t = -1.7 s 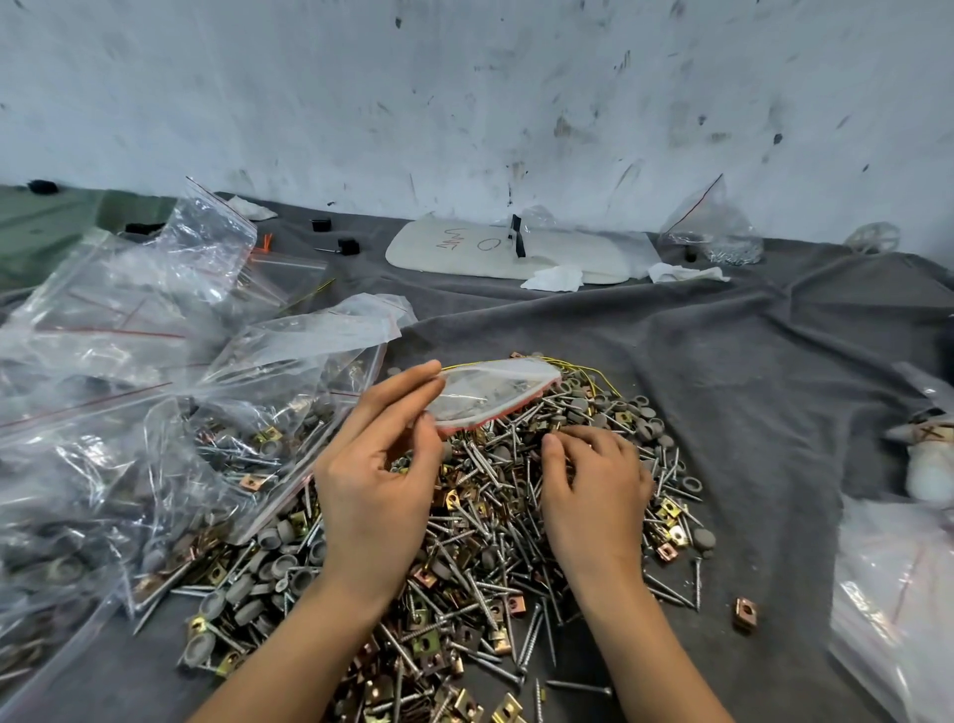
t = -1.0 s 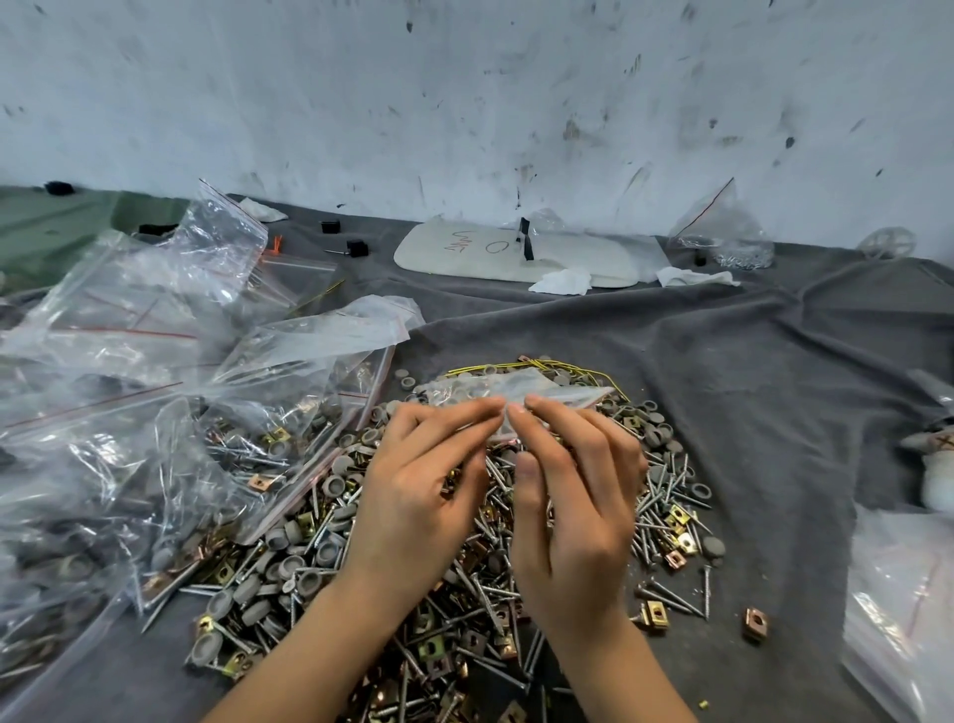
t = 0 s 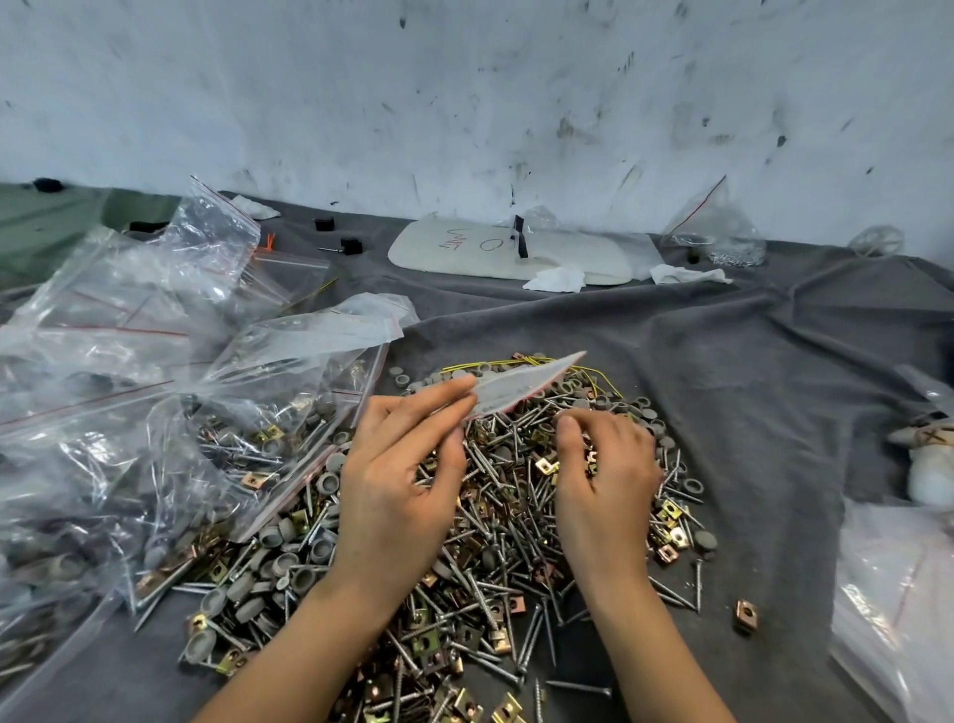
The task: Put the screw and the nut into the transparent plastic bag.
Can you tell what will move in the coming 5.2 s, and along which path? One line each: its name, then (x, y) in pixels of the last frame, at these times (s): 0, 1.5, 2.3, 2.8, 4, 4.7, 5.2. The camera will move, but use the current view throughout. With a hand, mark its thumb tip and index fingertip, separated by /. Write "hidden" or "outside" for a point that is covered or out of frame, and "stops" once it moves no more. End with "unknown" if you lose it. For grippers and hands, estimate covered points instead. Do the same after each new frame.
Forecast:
small clear zip bag with red seal: (510, 388) (496, 422) (490, 398) (475, 383) (516, 418) (502, 397) (518, 419)
long silver screw: hidden hidden hidden hidden hidden (531, 470) (558, 403)
left hand: (458, 419)/(466, 388) (471, 424)/(483, 424) (440, 429)/(472, 381) (444, 415)/(447, 378) (515, 457)/(523, 444) (477, 431)/(487, 413) (523, 470)/(525, 457)
right hand: (566, 413)/(553, 417) (526, 453)/(540, 438) (517, 424)/(530, 428) (546, 463)/(539, 458) (569, 412)/(572, 395) (550, 460)/(545, 457) (591, 405)/(584, 403)

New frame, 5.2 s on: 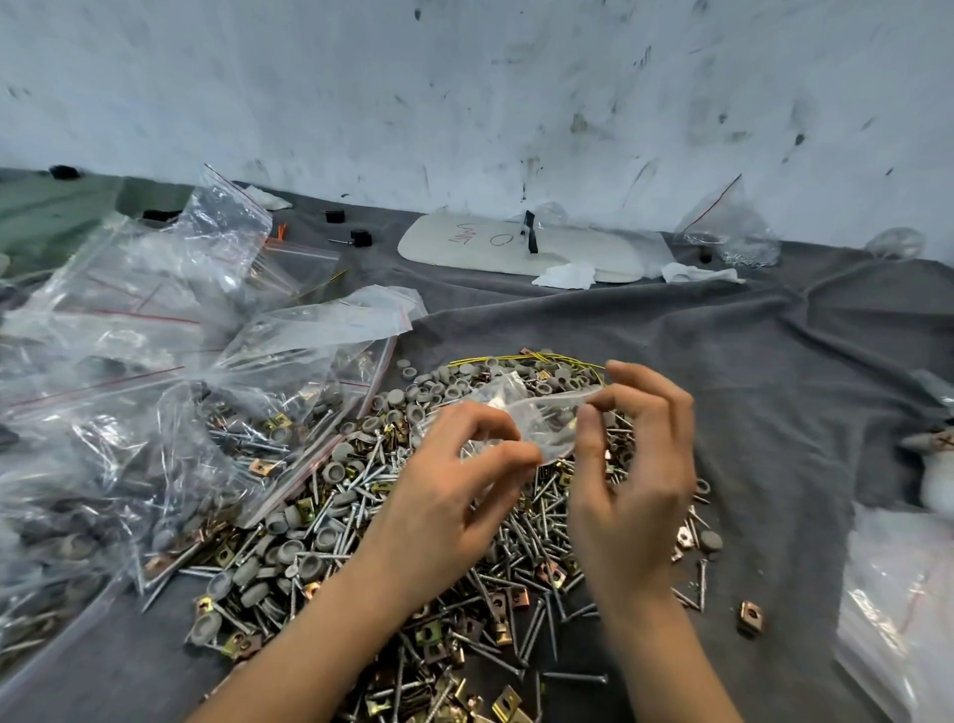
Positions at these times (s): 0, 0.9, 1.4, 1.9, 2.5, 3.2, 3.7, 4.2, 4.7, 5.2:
small clear zip bag with red seal: (525, 413) (444, 363) (439, 361) (508, 383) (504, 377) (516, 402) (491, 373) (488, 370) (493, 376) (522, 409)
left hand: (529, 464)/(531, 452) (379, 367)/(390, 363) (364, 364)/(374, 352) (477, 429)/(490, 411) (469, 419)/(482, 401) (501, 444)/(508, 431) (460, 415)/(474, 395) (448, 408)/(465, 390) (453, 411)/(468, 393) (509, 462)/(518, 445)
right hand: (599, 401)/(592, 398) (560, 451)/(561, 422) (546, 453)/(575, 414) (605, 404)/(609, 362) (606, 406)/(593, 382) (562, 434)/(550, 379) (620, 407)/(601, 379) (532, 425)/(501, 447) (539, 426)/(499, 447) (604, 447)/(580, 385)

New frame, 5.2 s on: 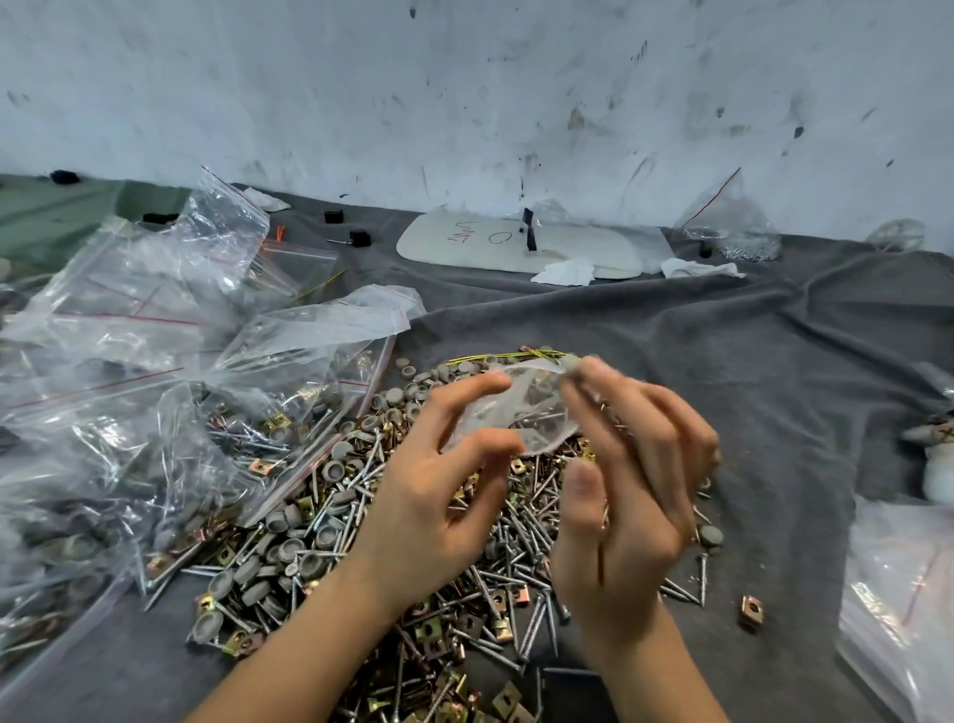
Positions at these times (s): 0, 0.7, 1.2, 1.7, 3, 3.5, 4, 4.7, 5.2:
small clear zip bag with red seal: (519, 405) (501, 371) (512, 380) (509, 379) (512, 379) (516, 382) (524, 397) stops
grey plastic cap: hidden hidden hidden hidden hidden hidden hidden (656, 411) (660, 385)
left hand: (506, 458)/(515, 442) (461, 413)/(478, 397) (478, 423)/(491, 407) (477, 420)/(490, 406) (477, 425)/(490, 413) (479, 427)/(491, 415) (502, 448)/(514, 436) (491, 437)/(506, 428) (495, 440)/(509, 431)
right hand: (599, 442)/(575, 380) (554, 423)/(538, 450) (565, 412)/(543, 441) (553, 417)/(521, 451) (691, 407)/(620, 461) (678, 408)/(635, 463) (571, 421)/(537, 414) (662, 410)/(628, 459) (698, 387)/(665, 374)

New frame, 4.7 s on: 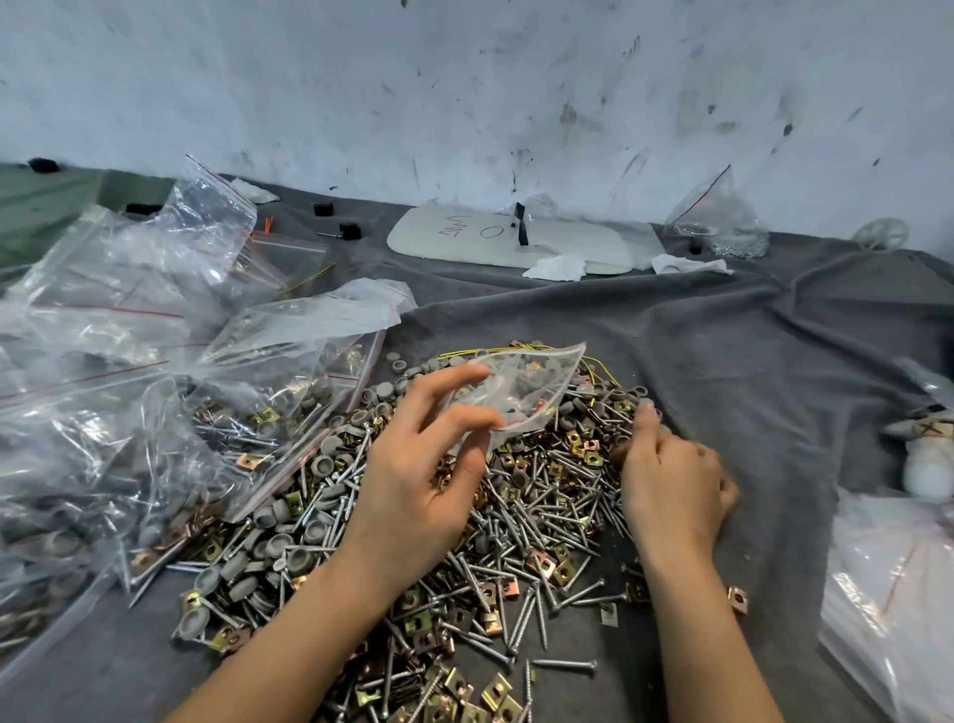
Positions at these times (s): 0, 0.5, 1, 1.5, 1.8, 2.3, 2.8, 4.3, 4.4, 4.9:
small clear zip bag with red seal: (519, 388) (521, 388) (525, 390) (497, 370) (441, 351) (372, 256) (524, 393) (494, 369) (502, 369) (488, 410)
grey plastic cap: (645, 405) (650, 379) hidden hidden hidden hidden hidden hidden hidden hidden
brass square cage nut: hidden hidden hidden hidden hidden hidden hidden (505, 447) (518, 441) (569, 389)
left hand: (482, 430)/(497, 422) (485, 434)/(500, 425) (487, 431)/(502, 422) (459, 413)/(474, 397) (378, 352)/(385, 331) (312, 145)/(332, 126) (477, 424)/(494, 402) (503, 459)/(503, 420) (508, 464)/(500, 433) (538, 488)/(529, 469)
right hand: (652, 404)/(618, 453) (687, 381)/(655, 368) (633, 396)/(602, 362) (618, 433)/(606, 426) (592, 446)/(591, 444) (603, 435)/(598, 430) (612, 418)/(601, 405) (502, 444)/(525, 432) (523, 437)/(542, 427) (592, 383)/(580, 376)

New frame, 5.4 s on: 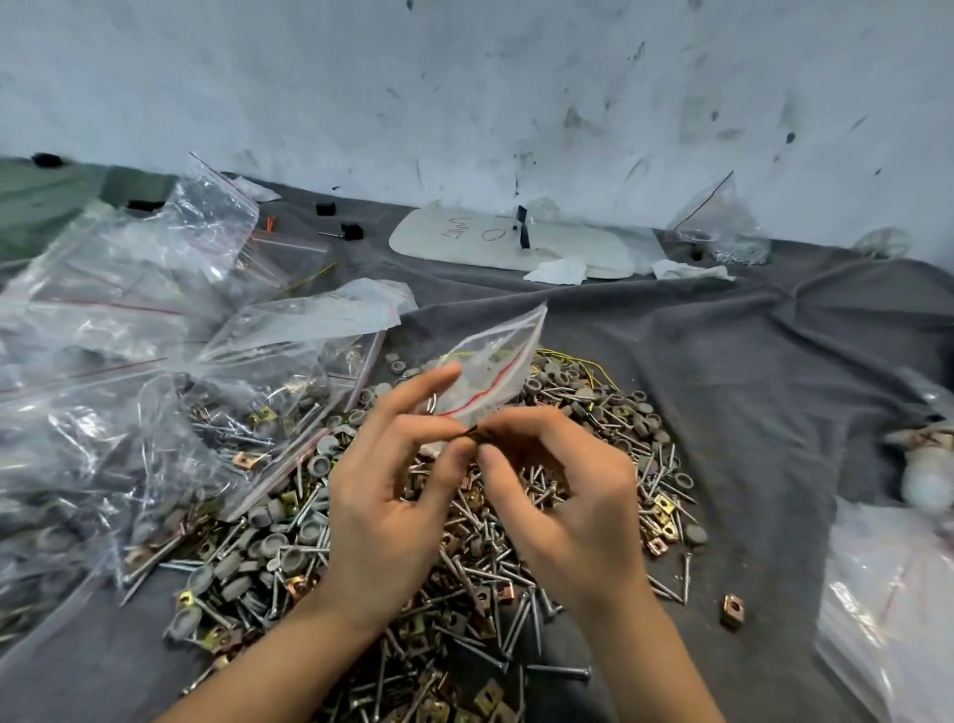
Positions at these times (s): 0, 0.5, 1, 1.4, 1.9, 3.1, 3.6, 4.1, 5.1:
small clear zip bag with red seal: (489, 370) (496, 410) (487, 377) (516, 403) (517, 410) (520, 412) (515, 396) stops
brass square cage nut: (475, 434) (535, 414) hidden hidden hidden hidden hidden hidden hidden
left hand: (465, 431)/(474, 419) (505, 459)/(513, 439) (452, 425)/(468, 406) (474, 445)/(493, 431) (488, 455)/(511, 442) (493, 460)/(507, 447) (473, 439)/(489, 426) stops
right hand: (488, 440)/(480, 421) (550, 410)/(542, 407) (512, 454)/(516, 443) (495, 452)/(506, 440) (605, 400)/(603, 397) (625, 400)/(617, 389) (560, 435)/(558, 420) (515, 481)/(519, 473) (518, 479)/(508, 476)

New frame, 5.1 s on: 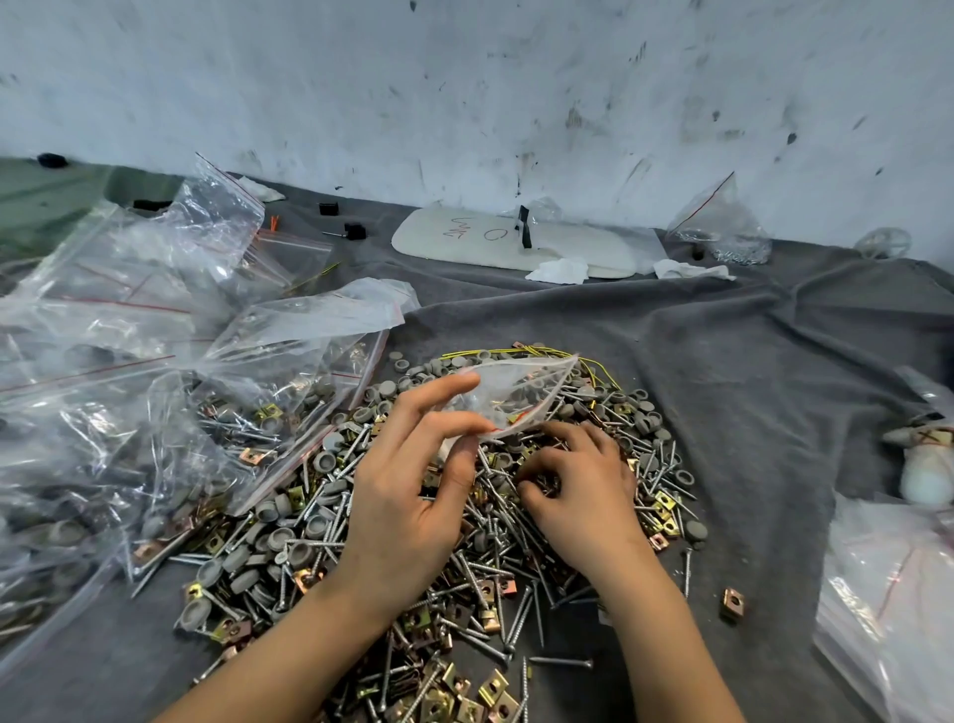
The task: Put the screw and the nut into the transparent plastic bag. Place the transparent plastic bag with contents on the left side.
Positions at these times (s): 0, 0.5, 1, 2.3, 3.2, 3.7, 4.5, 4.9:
small clear zip bag with red seal: (514, 392) (519, 397) (522, 410) (505, 412) (472, 399) (492, 400) (501, 423) (498, 428)
left hand: (474, 432)/(491, 421) (480, 434)/(496, 424) (487, 449)/(502, 438) (483, 451)/(503, 437) (415, 275)/(437, 150) (465, 303)/(493, 224) (482, 325)/(468, 346) (495, 334)/(462, 359)
right hand: (521, 475)/(510, 473) (551, 422)/(545, 417) (611, 394)/(600, 379) (552, 408)/(531, 394) (571, 299)/(582, 286) (523, 326)/(536, 324) (490, 335)/(509, 335) (497, 340)/(548, 349)

